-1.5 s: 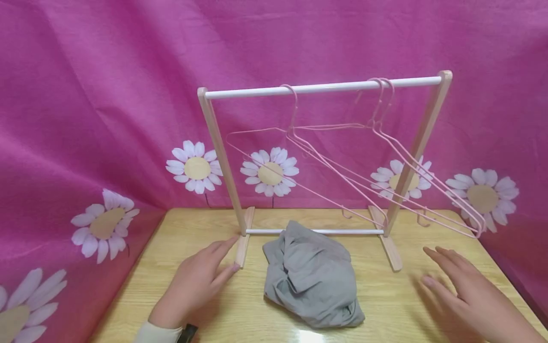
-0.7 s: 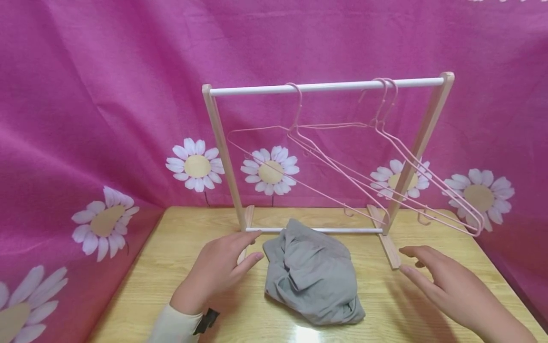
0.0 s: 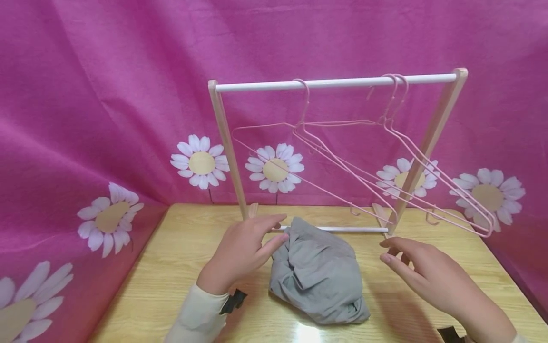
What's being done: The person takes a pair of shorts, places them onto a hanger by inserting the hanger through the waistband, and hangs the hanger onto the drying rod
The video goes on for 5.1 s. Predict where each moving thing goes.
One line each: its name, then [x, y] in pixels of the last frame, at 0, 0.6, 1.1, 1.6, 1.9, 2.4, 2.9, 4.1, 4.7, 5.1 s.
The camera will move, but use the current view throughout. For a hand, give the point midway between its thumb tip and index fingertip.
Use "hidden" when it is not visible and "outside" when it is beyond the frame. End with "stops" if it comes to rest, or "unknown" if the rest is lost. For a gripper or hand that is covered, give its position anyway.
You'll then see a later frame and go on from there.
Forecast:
gray drawstring shorts: [318, 273] [318, 273] [318, 273] [318, 273] [318, 273] [320, 273] [322, 274] [330, 285] [333, 287] [334, 291]
left hand: [291, 224] [303, 216] [303, 218] [306, 224] [307, 229] [308, 230] [311, 229] [328, 245] [333, 252] [337, 257]
right hand: [377, 248] [371, 247] [367, 249] [365, 249] [365, 249] [364, 251] [361, 253] [346, 268] [344, 272] [343, 272]

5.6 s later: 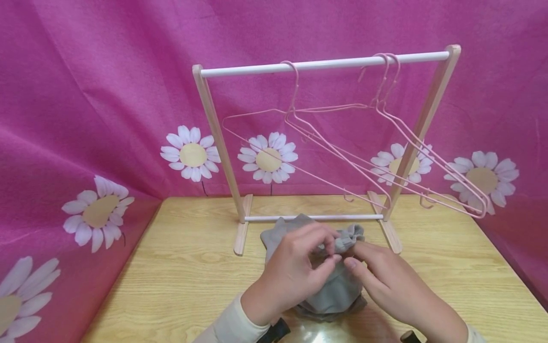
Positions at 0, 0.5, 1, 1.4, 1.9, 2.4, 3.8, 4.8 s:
gray drawstring shorts: [330, 284] [334, 285] [338, 286] [341, 287] [343, 285] [344, 284] [338, 280] [336, 281]
left hand: [334, 252] [339, 262] [340, 267] [332, 265] [335, 269] [340, 265] [342, 244] [330, 250]
right hand: [343, 259] [343, 258] [342, 258] [343, 258] [350, 251] [354, 247] [352, 252] [364, 249]

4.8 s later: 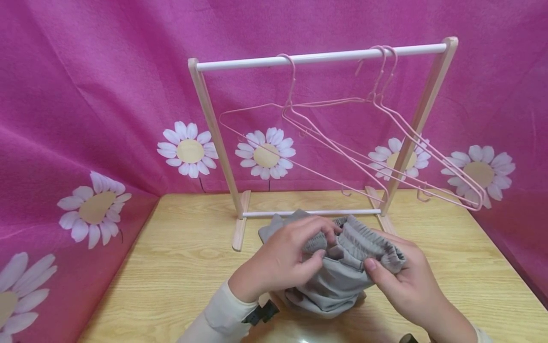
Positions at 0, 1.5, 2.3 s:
left hand: [328, 245] [319, 242] [317, 230]
right hand: [361, 243] [375, 248] [373, 257]

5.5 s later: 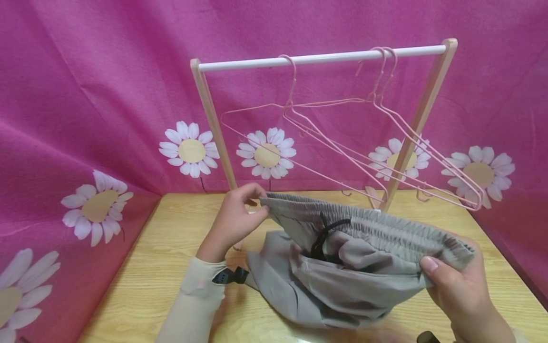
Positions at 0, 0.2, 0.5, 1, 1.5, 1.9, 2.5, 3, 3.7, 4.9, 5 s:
gray drawstring shorts: [342, 269] [341, 265] [337, 259] [334, 253] [335, 255] [334, 255] [335, 256] [335, 256] [336, 260] [331, 270] [329, 272]
left hand: [271, 203] [266, 196] [262, 191] [256, 187] [252, 185] [251, 184] [252, 185] [251, 185] [250, 185] [255, 192] [256, 195]

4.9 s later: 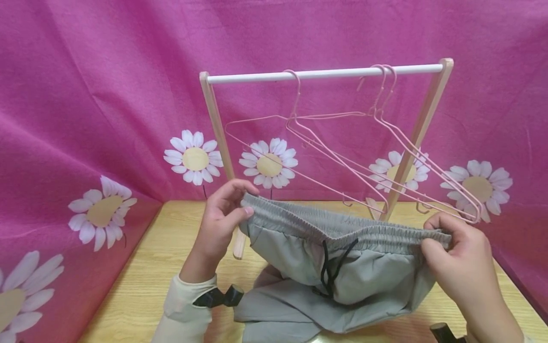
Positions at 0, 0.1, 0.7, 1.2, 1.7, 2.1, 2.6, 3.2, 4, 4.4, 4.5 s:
gray drawstring shorts: [332, 278] [330, 280] [327, 286] [326, 287] [325, 289] [323, 290] [324, 290] [320, 294] [313, 296] stops
left hand: [258, 200] [259, 203] [267, 212] [268, 214] [270, 213] [273, 213] stops
right hand: [424, 234] [422, 236] [410, 243] [398, 249] [389, 253] [386, 251] [384, 251] [380, 268] [376, 290] [374, 296] [372, 296]

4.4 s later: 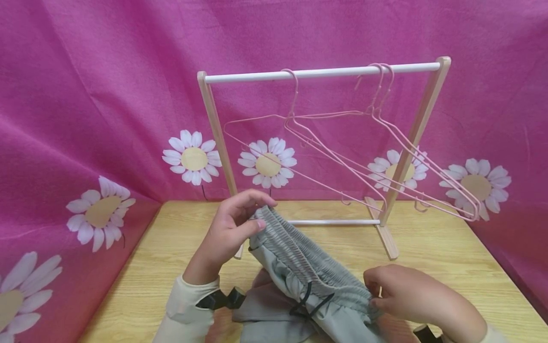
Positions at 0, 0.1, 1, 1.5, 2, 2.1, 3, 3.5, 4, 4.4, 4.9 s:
left hand: [273, 210] [273, 211] [278, 213] [282, 216] [285, 220] [287, 221] [289, 219] stops
right hand: [372, 295] [371, 295] [359, 298] [347, 286] [341, 272] [341, 270] [367, 229] [374, 203] [366, 185] [361, 179] [355, 181]

